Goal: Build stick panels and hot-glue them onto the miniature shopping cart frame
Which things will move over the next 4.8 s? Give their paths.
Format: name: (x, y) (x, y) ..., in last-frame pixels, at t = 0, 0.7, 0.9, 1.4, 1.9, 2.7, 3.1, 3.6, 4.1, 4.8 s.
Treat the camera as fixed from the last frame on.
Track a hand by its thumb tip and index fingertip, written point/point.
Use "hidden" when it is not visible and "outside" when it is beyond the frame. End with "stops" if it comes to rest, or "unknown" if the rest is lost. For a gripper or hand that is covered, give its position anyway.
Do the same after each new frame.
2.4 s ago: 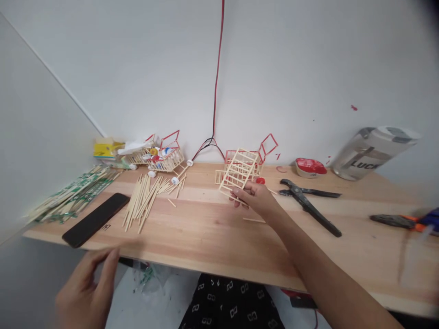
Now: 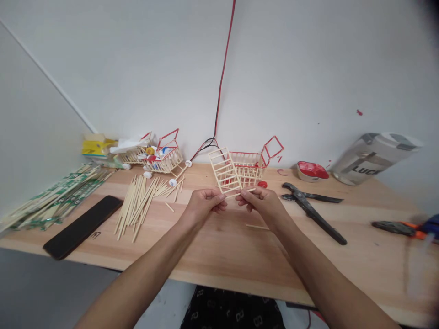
ladder-like stick panel: (225, 171) (224, 171) (224, 175) (218, 179) (197, 178) stops
ladder-like stick panel with a projecting post: (241, 177) (241, 177) (241, 177) (241, 177) (241, 177) (241, 177) (241, 177) (241, 177) (241, 184) (220, 209)
left hand: (229, 195)/(225, 201) (228, 196)/(224, 201) (225, 191)/(222, 202) (218, 189)/(212, 192) (199, 185)/(189, 187) (188, 181)/(191, 183) (194, 186)/(198, 186) (211, 178)/(212, 170) (223, 175)/(219, 177) (204, 192)/(200, 194)
right hand: (240, 191)/(239, 196) (240, 191)/(239, 196) (239, 192)/(238, 198) (233, 196)/(230, 201) (234, 198)/(229, 198) (233, 198)/(230, 201) (233, 199)/(230, 202) (246, 187)/(241, 191) (288, 166)/(274, 176) (262, 198)/(263, 200)

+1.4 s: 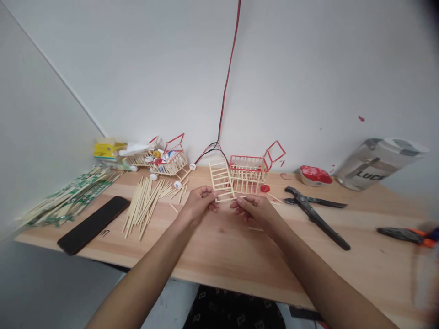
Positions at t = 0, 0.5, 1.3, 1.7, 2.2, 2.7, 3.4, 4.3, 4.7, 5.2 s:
ladder-like stick panel: (222, 182) (201, 180) stops
ladder-like stick panel with a projecting post: (244, 184) (244, 184) (244, 184) (244, 184) (244, 184) (242, 186) (223, 205) (222, 198) stops
single short wooden stick: hidden hidden hidden hidden hidden (265, 201) (259, 200) (262, 193) (258, 200) (258, 200)
left hand: (221, 191)/(216, 194) (203, 187)/(194, 189) (193, 183)/(195, 185) (198, 188)/(202, 188) (215, 181)/(215, 173) (226, 178)/(222, 180) (207, 194)/(204, 196) (210, 194)/(210, 194) stops
right hand: (236, 198)/(233, 204) (236, 200)/(232, 201) (236, 201)/(233, 204) (236, 201)/(233, 205) (248, 190)/(244, 193) (290, 170)/(276, 180) (265, 201)/(265, 203) (262, 193)/(264, 199) (255, 196)/(259, 203) (254, 196)/(254, 202)

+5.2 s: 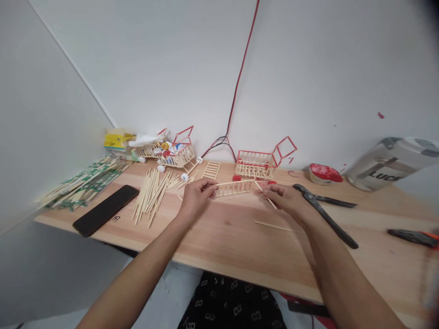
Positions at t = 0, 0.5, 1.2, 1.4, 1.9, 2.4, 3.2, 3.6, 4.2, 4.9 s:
ladder-like stick panel with a projecting post: (233, 188) (235, 189) (234, 193) (236, 195) (232, 197) (235, 198) stops
small bunch of cut wooden sticks: (273, 226) (273, 226) (272, 225) (271, 219) (250, 199) (252, 195) (279, 171) (246, 176) (243, 149) (237, 157)
left hand: (217, 186)/(219, 187) (218, 186)/(219, 187) (219, 188)/(216, 187) (221, 190)/(218, 189) (223, 193)/(222, 191) (221, 195)/(222, 193) (245, 186)/(246, 183) (250, 189)/(246, 197) (243, 182)/(245, 191) (240, 184)/(241, 196)
right hand: (262, 191)/(261, 197) (268, 189)/(270, 196) (276, 223)/(279, 228) (267, 217)/(271, 221) (247, 196)/(250, 199) (247, 192)/(249, 197) (275, 171)/(277, 176) (247, 180)/(249, 186) (242, 151)/(250, 155) (237, 158)/(244, 160)

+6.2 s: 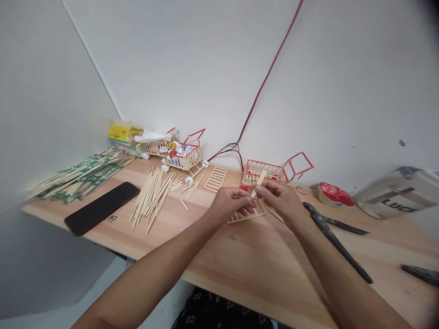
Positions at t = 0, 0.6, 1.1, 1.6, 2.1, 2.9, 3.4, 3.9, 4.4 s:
small bunch of cut wooden sticks: (259, 186) (267, 212) (265, 222) (261, 223) (258, 224) (255, 215) (255, 214) (256, 216) (254, 213)
left hand: (256, 199)/(253, 202) (230, 192)/(234, 191) (229, 193)/(232, 195) (188, 185)/(190, 186) (185, 194)/(188, 192) (233, 212)/(227, 214) (256, 219)/(247, 220) (258, 222)/(251, 222) (253, 226)/(252, 222)
right hand: (253, 187)/(255, 194) (264, 206)/(269, 219) (259, 214)/(262, 227) (255, 218)/(258, 229) (254, 219)/(257, 231) (253, 215)/(252, 221) (256, 215)/(253, 217) (255, 217)/(254, 217) (252, 218)/(257, 222)

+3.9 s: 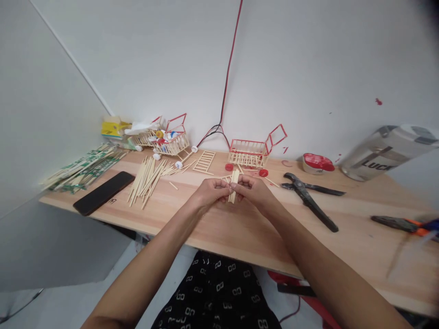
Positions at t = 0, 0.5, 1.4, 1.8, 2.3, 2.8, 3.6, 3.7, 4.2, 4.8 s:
small bunch of cut wooden sticks: (234, 186) (233, 183) (230, 188) (232, 192) (235, 190) (236, 189) (232, 190) (232, 189) (231, 189) (265, 179)
left hand: (235, 190)/(231, 191) (232, 195)/(232, 192) (225, 201)/(226, 192) (228, 199)/(230, 193) (233, 199)/(233, 195) (234, 198)/(229, 193) (228, 201)/(229, 199) (227, 200)/(229, 199) (227, 200)/(229, 201) (222, 196)/(223, 196)
right hand: (230, 185)/(233, 187) (230, 187)/(236, 191) (228, 193)/(239, 197) (229, 192)/(239, 196) (229, 190)/(235, 192) (233, 191)/(235, 190) (231, 194)/(240, 199) (231, 194)/(240, 200) (230, 193)/(240, 201) (260, 179)/(267, 187)

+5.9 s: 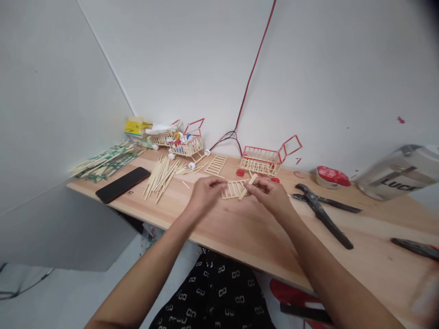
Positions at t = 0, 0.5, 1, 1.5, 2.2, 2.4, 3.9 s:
small bunch of cut wooden sticks: (248, 186) (245, 188) (246, 189) (245, 188) (242, 194) (241, 193) (245, 190)
left hand: (224, 185)/(227, 183) (198, 167)/(198, 167) (201, 166)/(200, 162) (232, 189)/(229, 191) (242, 188)/(236, 188) (244, 190)/(238, 188) (238, 191)/(241, 190)
right hand: (246, 184)/(248, 191) (242, 187)/(248, 194) (244, 188)/(249, 195) (243, 185)/(242, 188) (241, 190)/(244, 196) (240, 193)/(241, 198) (241, 191)/(241, 194)

